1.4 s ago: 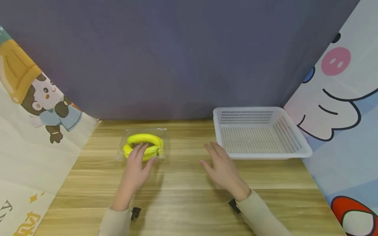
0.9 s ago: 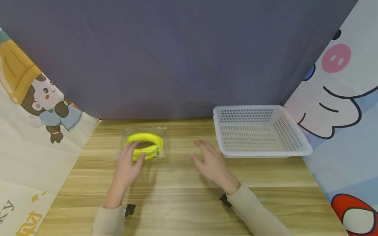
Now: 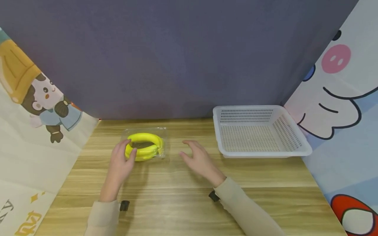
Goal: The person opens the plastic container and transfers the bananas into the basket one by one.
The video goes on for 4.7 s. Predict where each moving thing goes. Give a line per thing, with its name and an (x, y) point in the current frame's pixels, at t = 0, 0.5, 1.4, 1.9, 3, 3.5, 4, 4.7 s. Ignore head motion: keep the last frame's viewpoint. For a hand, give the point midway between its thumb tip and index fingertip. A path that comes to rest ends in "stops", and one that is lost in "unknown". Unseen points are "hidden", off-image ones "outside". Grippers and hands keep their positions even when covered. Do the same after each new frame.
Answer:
clear plastic clamshell container: (144, 144) (144, 144) (144, 144) (143, 144) (145, 145) (149, 145) (153, 145) (160, 145)
yellow banana: (147, 137) (147, 137) (146, 137) (146, 136) (148, 137) (153, 137) (157, 137) (163, 137)
yellow banana: (142, 151) (142, 151) (141, 151) (141, 151) (143, 151) (147, 152) (151, 151) (157, 152)
yellow banana: (142, 157) (142, 157) (142, 157) (142, 157) (143, 158) (147, 158) (151, 158) (157, 159)
left hand: (133, 146) (128, 143) (122, 142) (122, 144) (123, 145) (130, 147) (135, 148) (142, 150)
right hand: (183, 147) (179, 146) (169, 145) (166, 146) (164, 149) (168, 149) (172, 148) (179, 148)

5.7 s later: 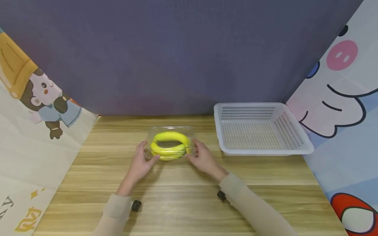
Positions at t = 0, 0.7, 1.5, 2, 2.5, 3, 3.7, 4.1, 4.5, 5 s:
clear plastic clamshell container: (170, 143) (177, 144) (181, 146) (183, 149) stops
yellow banana: (173, 136) (179, 137) (184, 139) (185, 141) stops
yellow banana: (167, 151) (174, 152) (178, 154) (179, 157) stops
yellow banana: (167, 157) (174, 159) (178, 162) (179, 164) stops
left hand: (153, 149) (159, 150) (164, 153) (165, 155) (166, 157) stops
right hand: (190, 148) (197, 149) (202, 152) (204, 155) (206, 158) (206, 158) (196, 159) (192, 159) stops

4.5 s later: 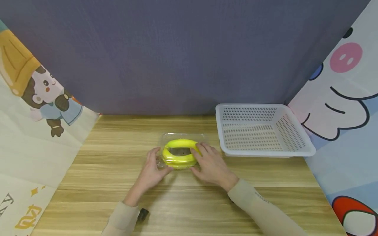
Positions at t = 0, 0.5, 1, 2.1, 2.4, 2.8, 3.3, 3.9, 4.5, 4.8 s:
right hand: (192, 160) (193, 160) (193, 159) (194, 158) (195, 157) (195, 157) (196, 156) (197, 156) (198, 154) (196, 152)

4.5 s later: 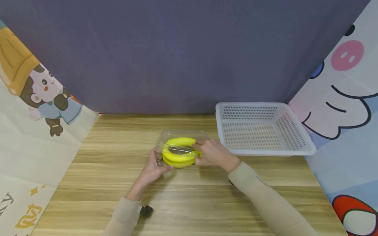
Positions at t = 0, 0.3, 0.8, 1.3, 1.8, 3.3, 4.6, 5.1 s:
right hand: (197, 153) (196, 151) (196, 147) (197, 143) (197, 139) (203, 127) (210, 120) (211, 120)

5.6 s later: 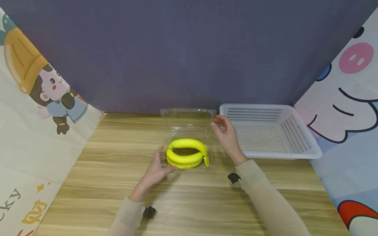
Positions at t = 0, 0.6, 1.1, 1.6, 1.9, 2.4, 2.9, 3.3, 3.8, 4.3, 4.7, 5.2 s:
right hand: (216, 120) (212, 125) (207, 129) (201, 132) (199, 133) (197, 134) (195, 136) (193, 138) (190, 141) (189, 143) stops

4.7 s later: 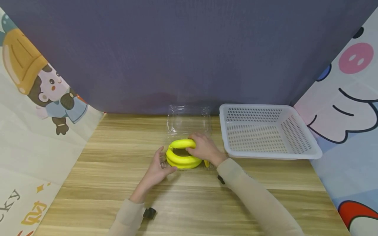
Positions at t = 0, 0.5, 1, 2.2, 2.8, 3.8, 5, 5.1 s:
yellow banana: (191, 144) (190, 144) (190, 144) (190, 143) (190, 139) (193, 137) (206, 132) (207, 132)
right hand: (189, 144) (188, 145) (189, 145) (187, 144) (187, 141) (190, 139) (204, 133) (206, 132)

